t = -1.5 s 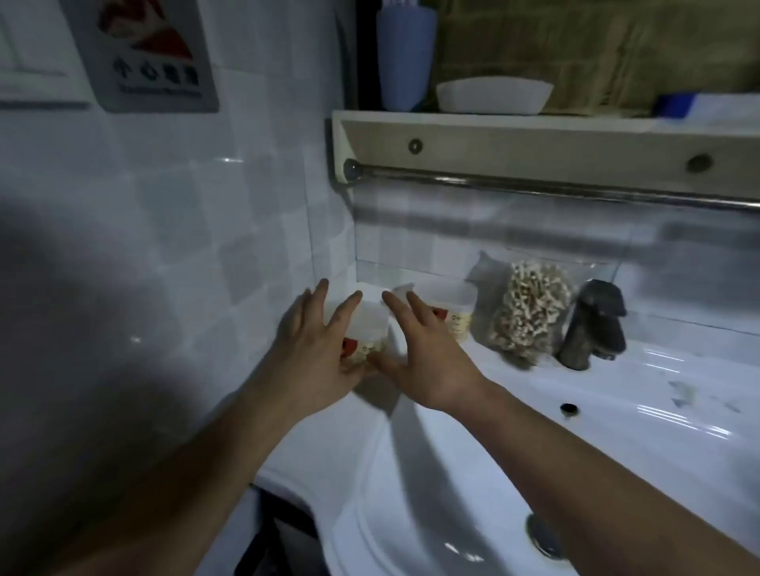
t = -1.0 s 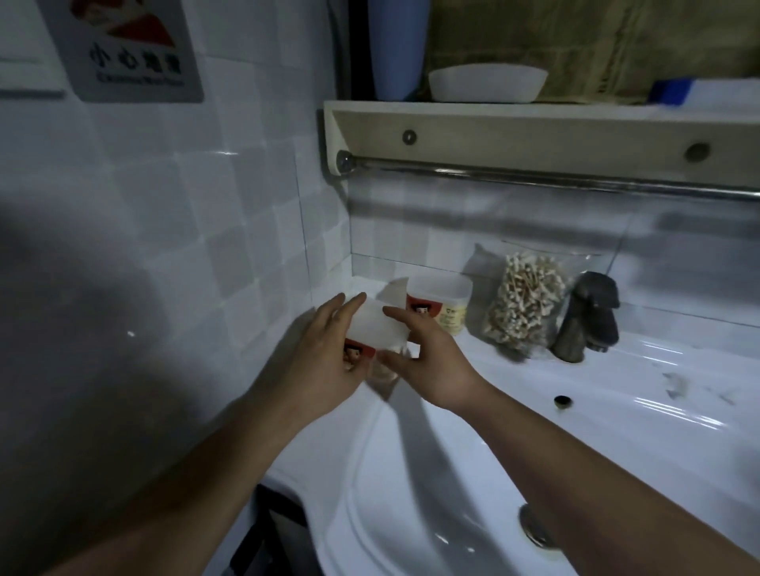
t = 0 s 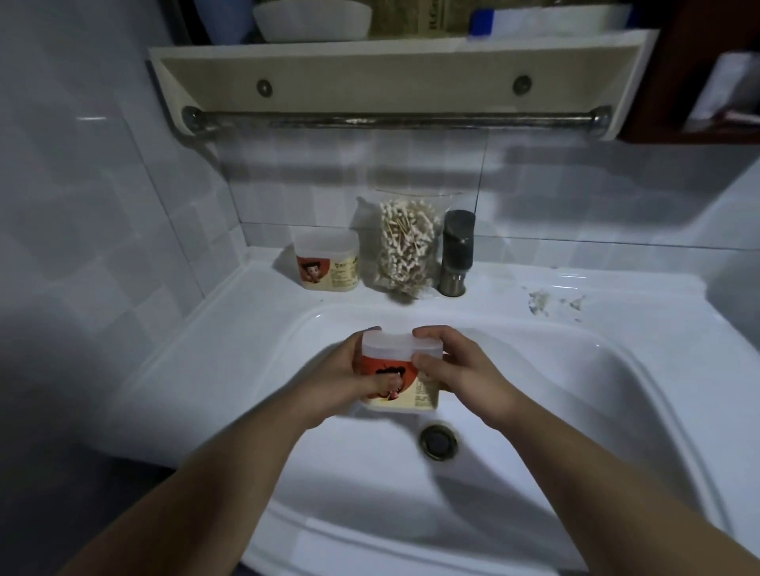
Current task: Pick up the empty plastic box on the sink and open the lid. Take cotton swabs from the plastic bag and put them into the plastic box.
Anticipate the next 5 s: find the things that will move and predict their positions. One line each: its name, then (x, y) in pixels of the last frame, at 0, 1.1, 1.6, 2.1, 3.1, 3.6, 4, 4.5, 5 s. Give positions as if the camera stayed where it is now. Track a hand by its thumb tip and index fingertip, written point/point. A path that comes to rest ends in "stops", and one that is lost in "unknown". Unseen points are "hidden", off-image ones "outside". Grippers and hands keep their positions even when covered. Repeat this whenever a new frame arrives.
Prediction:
clear plastic box with red and yellow label: (400, 372) (416, 400) (414, 413) (416, 422) (417, 431) stops
clear plastic bag of cotton swabs: (407, 246) (407, 246) (407, 246) (407, 246) (406, 243) (408, 243) (392, 293) (476, 360) (500, 393)
left hand: (402, 387)/(384, 337) (401, 440)/(393, 333) (407, 452)/(400, 344) (408, 454)/(396, 365) (363, 307)/(358, 271) (347, 314)/(345, 276) (313, 277)/(327, 264) (429, 324)/(439, 328) (475, 358)/(478, 375)
right hand: (413, 357)/(412, 337) (461, 321)/(442, 369) (454, 359)/(447, 380) (455, 388)/(455, 389) (383, 291)/(404, 266) (386, 273)/(420, 253) (402, 337)/(420, 288) (512, 390)/(494, 343) (524, 374)/(513, 344)

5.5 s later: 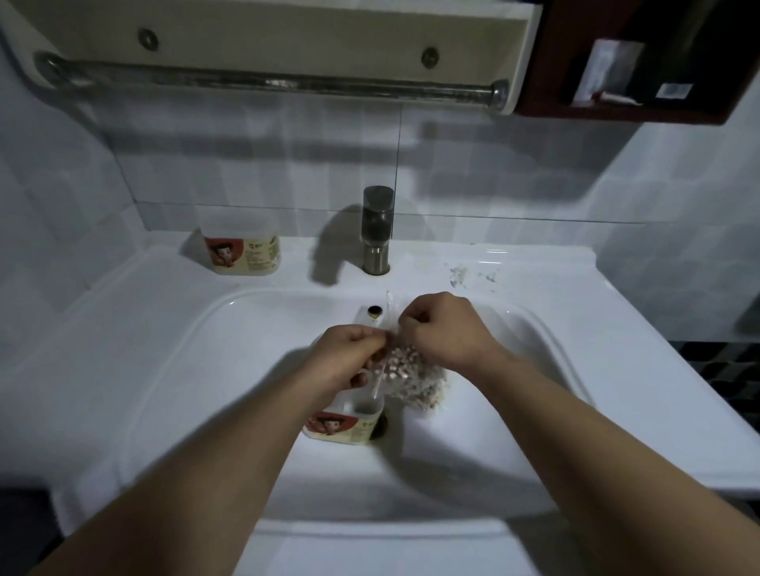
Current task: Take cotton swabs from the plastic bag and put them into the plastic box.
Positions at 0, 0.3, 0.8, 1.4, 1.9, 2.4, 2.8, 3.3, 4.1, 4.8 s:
left hand: (384, 335)/(393, 346) (388, 336)/(390, 348) (387, 340)/(386, 352) (391, 339)/(395, 348) (369, 324)/(374, 331) (373, 331)/(370, 319) (361, 320)/(382, 322) (374, 335)/(390, 305) (387, 356)/(403, 317) (391, 337)/(409, 308)
right hand: (410, 320)/(399, 326) (400, 323)/(395, 331) (405, 324)/(399, 333) (402, 323)/(409, 339) (428, 312)/(439, 330) (430, 328)/(437, 337) (451, 318)/(446, 314) (449, 320)/(435, 307) (428, 359)/(387, 343) (417, 336)/(408, 332)

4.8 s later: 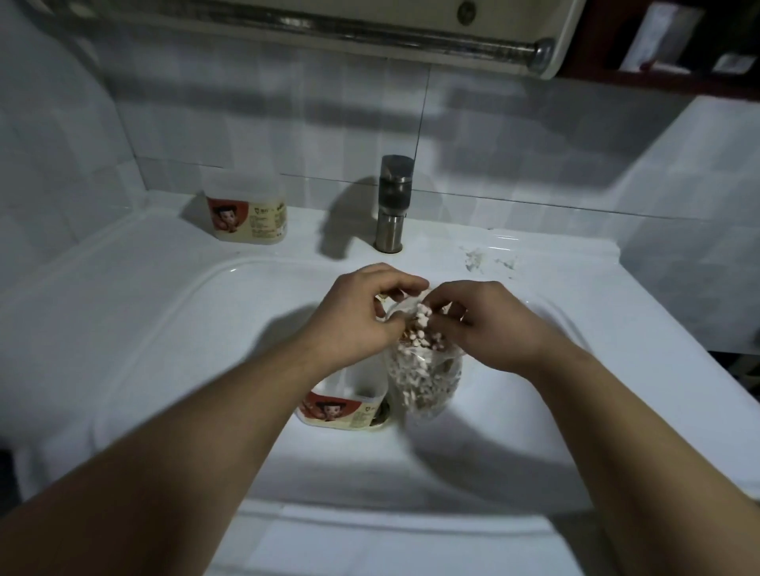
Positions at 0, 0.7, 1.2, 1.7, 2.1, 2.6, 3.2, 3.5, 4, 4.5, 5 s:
bunch of cotton swabs: (422, 317) (424, 317) (433, 298) (442, 279) (426, 285) (406, 285) (405, 290) (381, 274) (367, 259) (365, 272) (386, 265)
left hand: (403, 315)/(426, 284) (414, 318)/(417, 310) (410, 310)/(415, 294) (416, 294)/(428, 281) (416, 306)/(422, 311) (412, 289)/(422, 309) (409, 287)/(423, 304) (383, 279)/(399, 279) (372, 264)/(387, 266) (368, 276)/(382, 275) (391, 268)/(403, 274)
right hand: (432, 315)/(422, 310) (430, 329)/(410, 314) (422, 306)/(435, 318) (427, 279)/(423, 280) (418, 286)/(419, 278) (418, 278)/(396, 272) (426, 276)/(402, 263) (418, 315)/(404, 303) (418, 328)/(402, 325) (399, 333)/(404, 327) (429, 301)/(422, 298)

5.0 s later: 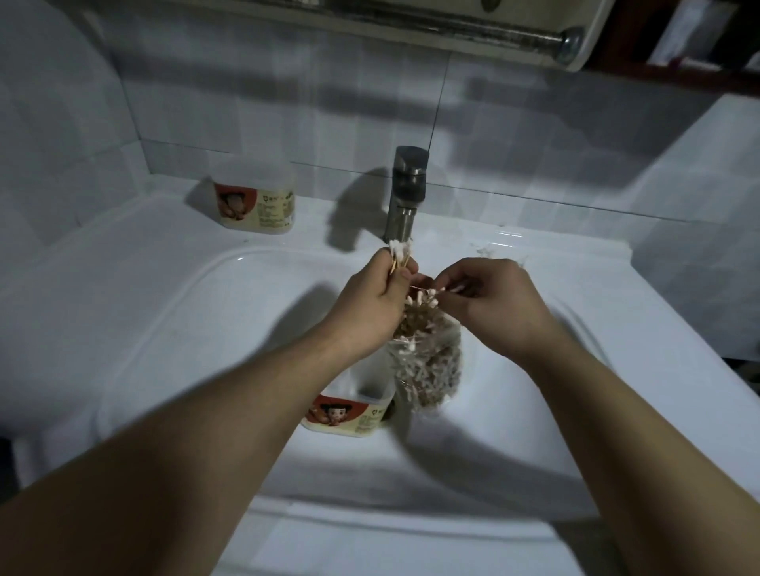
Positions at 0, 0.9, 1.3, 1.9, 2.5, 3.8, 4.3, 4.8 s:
bunch of cotton swabs: (399, 259) (408, 285) (382, 283) (379, 277) (380, 276) (312, 245) (381, 277) (346, 243)
left hand: (404, 262)/(416, 269) (409, 282)/(421, 289) (385, 273)/(396, 267) (384, 267)/(392, 262) (378, 264)/(387, 257) (332, 238)/(339, 238) (405, 274)/(398, 293) (354, 236)/(368, 252)
right hand: (441, 298)/(435, 294) (428, 285)/(425, 259) (417, 314)/(404, 293) (398, 317)/(391, 301) (396, 321)/(404, 319) (417, 309)/(421, 306) (416, 296)/(420, 300) (422, 299)/(420, 299)

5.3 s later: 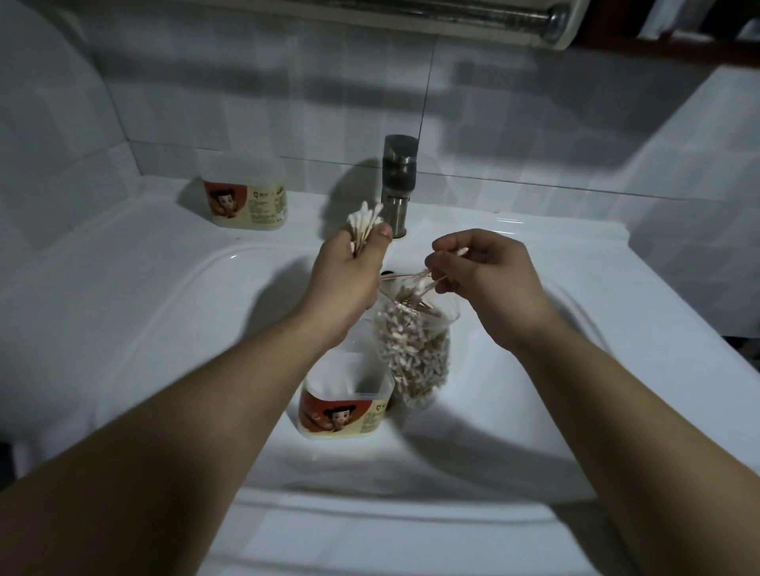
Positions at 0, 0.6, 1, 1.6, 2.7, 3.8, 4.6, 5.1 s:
clear plastic bag of cotton swabs: (414, 347) (414, 347) (414, 347) (414, 347) (414, 347) (414, 347) (411, 362) (419, 360)
bunch of cotton swabs: (362, 229) (402, 268) (399, 262) (408, 269) (396, 265) (392, 269) (363, 272) (367, 273)
left hand: (381, 224)/(386, 244) (423, 275)/(426, 273) (415, 271)/(420, 278) (422, 279)/(428, 292) (424, 276)/(433, 287) (409, 275)/(421, 281) (391, 280)/(384, 290) (385, 295)/(390, 295)
right hand: (435, 261)/(436, 251) (429, 265)/(440, 251) (437, 253)/(435, 241) (437, 254)/(408, 240) (385, 342)/(397, 221) (387, 326)/(395, 230) (392, 337)/(389, 307) (402, 307)/(411, 302)

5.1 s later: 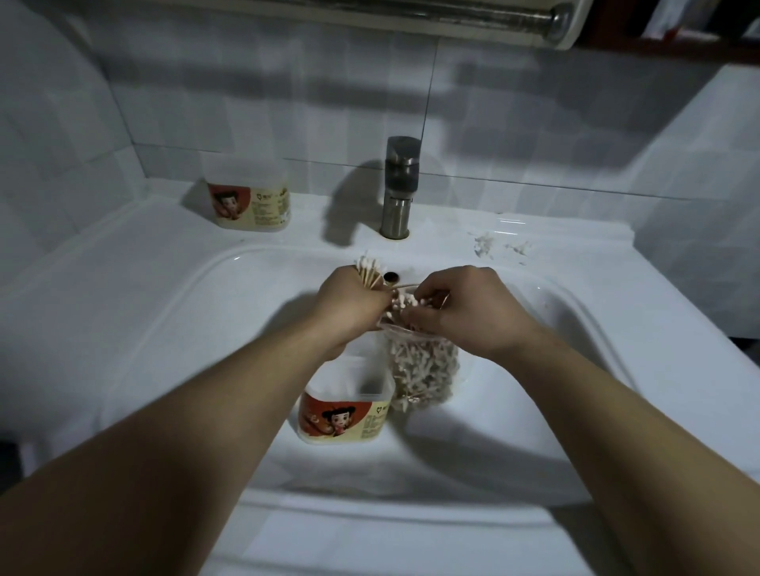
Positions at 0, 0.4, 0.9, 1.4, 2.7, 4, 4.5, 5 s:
bunch of cotton swabs: (369, 274) (376, 275) (385, 267) (399, 280) (386, 263) (386, 266) (369, 255) (387, 267)
left hand: (387, 297)/(392, 297) (388, 296)/(398, 295) (402, 269)/(411, 268) (430, 295)/(428, 286) (413, 259)/(427, 274) (406, 265)/(411, 287) (389, 254)/(402, 265) (404, 263)/(415, 280)
right hand: (405, 308)/(414, 303) (424, 278)/(421, 277) (440, 253)/(436, 250) (437, 254)/(432, 255) (433, 258)/(433, 251) (446, 276)/(415, 256) (404, 331)/(399, 325) (435, 263)/(437, 278)

